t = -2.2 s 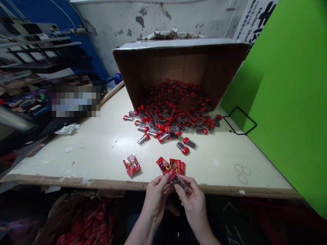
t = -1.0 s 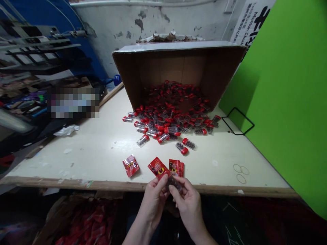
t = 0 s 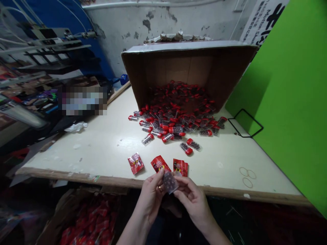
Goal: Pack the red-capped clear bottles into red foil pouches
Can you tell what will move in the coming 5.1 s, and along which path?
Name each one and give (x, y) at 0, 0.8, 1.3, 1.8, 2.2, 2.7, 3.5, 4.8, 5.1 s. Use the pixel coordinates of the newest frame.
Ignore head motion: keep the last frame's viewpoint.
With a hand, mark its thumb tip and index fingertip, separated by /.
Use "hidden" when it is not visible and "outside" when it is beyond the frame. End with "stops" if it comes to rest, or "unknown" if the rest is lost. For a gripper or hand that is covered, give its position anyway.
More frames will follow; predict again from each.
red foil pouch: (162, 168) (161, 179) hidden hidden hidden hidden hidden hidden hidden
red foil pouch: (179, 167) (179, 167) (179, 167) (181, 167) (178, 166) (170, 163) (163, 160) (165, 167) (164, 169)
red-capped clear bottle: (186, 149) (186, 149) (184, 146) (197, 154) (190, 165) (188, 171) (176, 176) stops
left hand: (165, 170)/(170, 173) (163, 184)/(167, 185) (134, 201)/(134, 199) (177, 165)/(175, 171) (175, 166)/(175, 171) (170, 162)/(166, 169) (164, 156)/(163, 158) (169, 169)/(168, 167) (168, 169)/(167, 167)
right hand: (175, 191)/(174, 178) (179, 184)/(181, 180) (181, 147)/(182, 142) (202, 149)/(199, 145) (191, 164)/(192, 162) (196, 172)/(197, 167) (183, 176)/(183, 172) stops

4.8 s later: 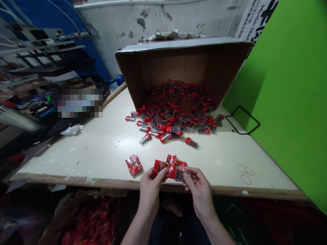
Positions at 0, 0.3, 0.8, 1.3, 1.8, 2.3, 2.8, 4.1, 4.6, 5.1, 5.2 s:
red-capped clear bottle: (177, 174) (175, 175) (173, 177) (172, 179) (172, 176) (173, 176) (170, 183) hidden hidden hidden hidden
left hand: (166, 169)/(166, 167) (165, 169)/(165, 167) (168, 170)/(169, 171) (168, 171)/(170, 170) (168, 168)/(171, 172) (172, 171)/(176, 175) (167, 173)/(173, 177) unknown
right hand: (185, 174)/(185, 171) (183, 175)/(182, 171) (180, 178)/(180, 173) (178, 178)/(179, 174) (176, 179)/(178, 174) (175, 177)/(177, 174) (175, 188)/(177, 179) (192, 145)/(193, 140) (172, 151)/(173, 152) (192, 141)/(193, 141) (193, 141)/(195, 141)

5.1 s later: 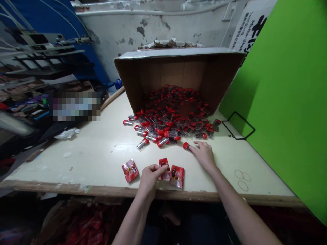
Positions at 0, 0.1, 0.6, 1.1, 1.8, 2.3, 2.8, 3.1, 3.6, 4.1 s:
red-capped clear bottle: (189, 148) (189, 147) (175, 178) (176, 178) (174, 179) (173, 179) (174, 181) (172, 182) (172, 186) (172, 186)
left hand: (168, 165)/(162, 174) (167, 164)/(162, 172) (163, 159)/(163, 163) (165, 162)/(164, 166) (167, 170)/(165, 171) (170, 173)/(172, 173) (170, 175)/(174, 173) (169, 174)/(174, 175) (171, 174)/(176, 176) (173, 176)/(177, 180)
right hand: (189, 147)/(190, 146) (190, 147)/(192, 146) (180, 178)/(180, 175) (180, 176)/(179, 176) (178, 179)/(178, 177) (178, 183)/(177, 179) (179, 180)/(177, 180) (176, 184)/(175, 180) stops

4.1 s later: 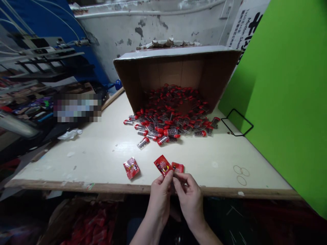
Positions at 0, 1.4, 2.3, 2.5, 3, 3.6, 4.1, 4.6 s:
red foil pouch: (163, 166) (168, 174) hidden hidden hidden hidden hidden hidden
red-capped clear bottle: hidden hidden hidden hidden hidden hidden (196, 164) (185, 164)
bunch of red-capped clear bottles: hidden (167, 128) (167, 128) (161, 128) (172, 140) (188, 152) (191, 148) (191, 148)
right hand: (175, 179)/(175, 176) (173, 188)/(178, 176) (156, 122)/(157, 117) (148, 118)/(151, 113) (159, 131)/(158, 128) (176, 137)/(175, 139) (201, 162)/(196, 165) (186, 165)/(185, 170)

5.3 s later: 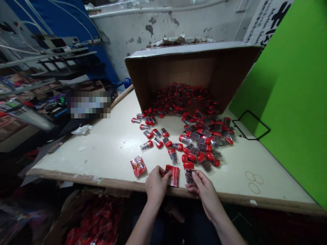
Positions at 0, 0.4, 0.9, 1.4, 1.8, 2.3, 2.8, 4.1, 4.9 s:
red foil pouch: (172, 176) (168, 172) (170, 171) (168, 166) (169, 167) (174, 168) (175, 169) (173, 169) (178, 179)
red-capped clear bottle: (189, 173) (186, 173) (184, 174) (180, 186) (183, 183) (183, 184) (182, 186) (180, 184) hidden
left hand: (168, 172)/(164, 175) (168, 167)/(166, 176) (171, 167)/(174, 169) (168, 162)/(168, 165) (169, 163)/(171, 165) (178, 170)/(181, 172) (181, 174)/(185, 177) (180, 175)/(182, 179) (183, 185)/(188, 188)
right hand: (191, 172)/(188, 174) (190, 172)/(187, 176) (187, 173)/(183, 175) (183, 190)/(180, 189) (184, 186)/(181, 184) (184, 186)/(180, 184) (184, 187)/(179, 186) (181, 186)/(177, 187) (182, 192)/(189, 186)

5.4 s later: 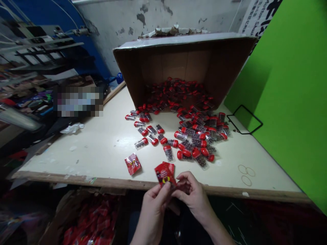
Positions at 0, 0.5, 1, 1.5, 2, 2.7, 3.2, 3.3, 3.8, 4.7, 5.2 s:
red foil pouch: (170, 167) (170, 167) (168, 171) (169, 173) (163, 167) (161, 166) (163, 166) (164, 165) (168, 167) stops
red-capped clear bottle: (168, 152) (168, 151) (181, 158) (177, 165) (182, 168) (180, 179) (177, 178) (176, 180) (177, 178) (176, 179) (174, 181)
left hand: (164, 183)/(167, 182) (116, 204)/(115, 202) (166, 168)/(162, 170) (165, 167)/(162, 171) (161, 162)/(158, 164) (163, 158)/(158, 165) (164, 158)/(165, 159) (164, 158)/(165, 159) (168, 160)/(168, 161) (175, 169)/(179, 169) (175, 172)/(176, 173)
right hand: (173, 189)/(178, 181) (168, 155)/(171, 150) (179, 162)/(182, 160) (176, 170)/(178, 169) (181, 171)/(183, 170) (180, 184)/(182, 182) (177, 183)/(180, 184) (176, 183)/(178, 185) (177, 182)/(179, 184) (177, 183)/(177, 183) (174, 185)/(175, 186)

